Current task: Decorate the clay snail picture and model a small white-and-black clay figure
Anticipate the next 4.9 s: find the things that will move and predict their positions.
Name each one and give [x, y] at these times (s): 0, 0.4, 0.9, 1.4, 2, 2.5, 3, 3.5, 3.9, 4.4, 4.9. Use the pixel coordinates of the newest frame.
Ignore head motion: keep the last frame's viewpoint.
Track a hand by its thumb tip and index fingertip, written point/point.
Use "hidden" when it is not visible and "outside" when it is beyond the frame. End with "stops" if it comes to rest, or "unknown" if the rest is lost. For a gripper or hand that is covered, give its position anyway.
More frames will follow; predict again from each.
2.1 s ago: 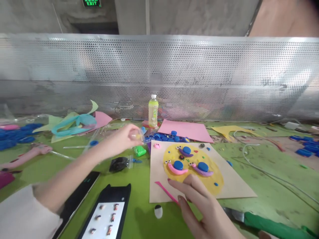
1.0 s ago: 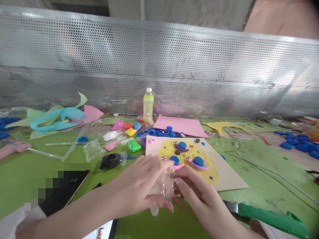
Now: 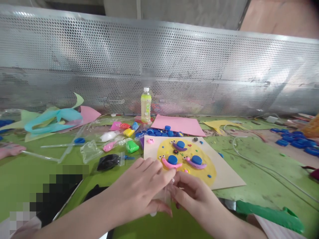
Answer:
clear plastic bag of peach clay: [166, 191] [175, 178] [175, 182] [173, 182] [172, 183] [171, 179] [176, 167] [175, 172] [174, 175] [173, 167] [171, 173]
left hand: [175, 216]/[174, 174] [184, 219]/[169, 185] [164, 189]/[164, 204] [165, 186]/[164, 195] [165, 184]/[173, 170] [173, 199]/[173, 164] [164, 173]/[166, 157] [168, 179]/[168, 159] [171, 180]/[170, 161] [167, 169]/[164, 156] [168, 170]/[165, 160]
right hand: [166, 187]/[170, 195] [180, 189]/[182, 199] [184, 197]/[190, 210] [181, 189]/[186, 195] [181, 187]/[188, 192] [178, 180]/[162, 188] [181, 172]/[168, 186] [173, 176]/[166, 177] [181, 173]/[170, 183] [180, 172]/[172, 173] [173, 178]/[160, 172]

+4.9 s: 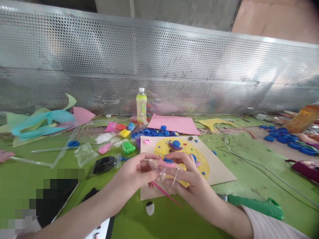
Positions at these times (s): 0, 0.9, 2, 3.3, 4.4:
clear plastic bag of peach clay: [166, 175] [136, 141] hidden [98, 150] [98, 150]
left hand: [164, 171]/[161, 161] [136, 143]/[135, 137] [126, 134]/[126, 136] [168, 177]/[168, 180] [168, 178]/[165, 186]
right hand: [169, 178]/[156, 174] [183, 160]/[177, 164] [164, 184]/[162, 190] [174, 179]/[167, 179] [172, 182]/[166, 182]

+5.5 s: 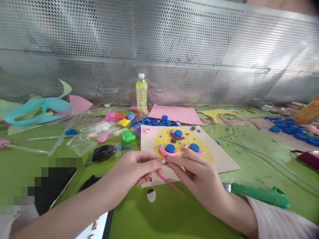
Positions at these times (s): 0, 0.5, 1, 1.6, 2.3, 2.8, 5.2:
left hand: [168, 161]/[165, 168] [168, 163]/[167, 168] [168, 161]/[166, 169] [167, 161]/[164, 171] [168, 165]/[167, 175] [168, 164]/[164, 169] unknown
right hand: [172, 164]/[165, 161] [174, 164]/[164, 160] [174, 165]/[164, 163] [174, 167]/[164, 164] [174, 170]/[167, 169] [173, 167]/[167, 165] [169, 172]/[166, 175]

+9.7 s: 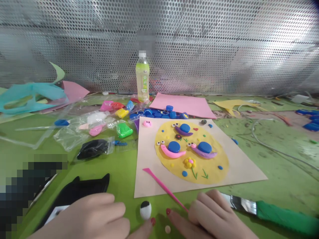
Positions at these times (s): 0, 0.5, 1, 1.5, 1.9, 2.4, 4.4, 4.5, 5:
pink sculpting tool: [166, 189] [166, 189] [166, 189] [164, 183] [168, 181] [177, 177] [191, 181] [190, 170] [200, 158]
white-and-black clay figure: [146, 210] [146, 210] [146, 210] [146, 210] [152, 202] [154, 194] [151, 182] [150, 178] [145, 157]
small peach clay piece: [167, 229] [167, 229] [167, 229] [167, 229] [167, 229] [167, 229] [158, 184] [157, 181] [154, 169]

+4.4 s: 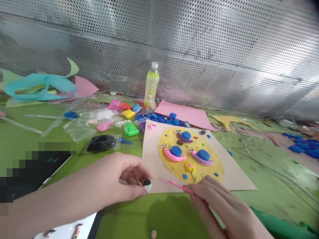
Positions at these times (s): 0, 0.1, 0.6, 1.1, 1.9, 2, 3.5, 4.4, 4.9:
pink sculpting tool: [185, 189] [185, 179] [196, 167] [171, 162] [174, 159] [175, 159] [179, 172] [182, 168] [183, 169]
white-and-black clay figure: [147, 185] [147, 181] [145, 159] [151, 171] [152, 171] [153, 170] [158, 169] stops
small peach clay piece: [163, 180] [163, 178] [160, 167] hidden hidden hidden [148, 181] hidden hidden
left hand: [150, 193]/[150, 185] [147, 185]/[148, 180] [143, 163]/[141, 159] [146, 182]/[147, 173] [146, 186]/[147, 175] [145, 186]/[147, 175] [156, 186]/[153, 178] [154, 188]/[154, 177] [153, 187]/[155, 177]
right hand: [197, 199]/[186, 200] [193, 191]/[184, 187] [188, 213]/[180, 168] [169, 164]/[162, 164] [170, 166]/[163, 162] [170, 166]/[163, 163] [165, 180]/[153, 181] [163, 180]/[156, 177] [163, 184]/[154, 178]

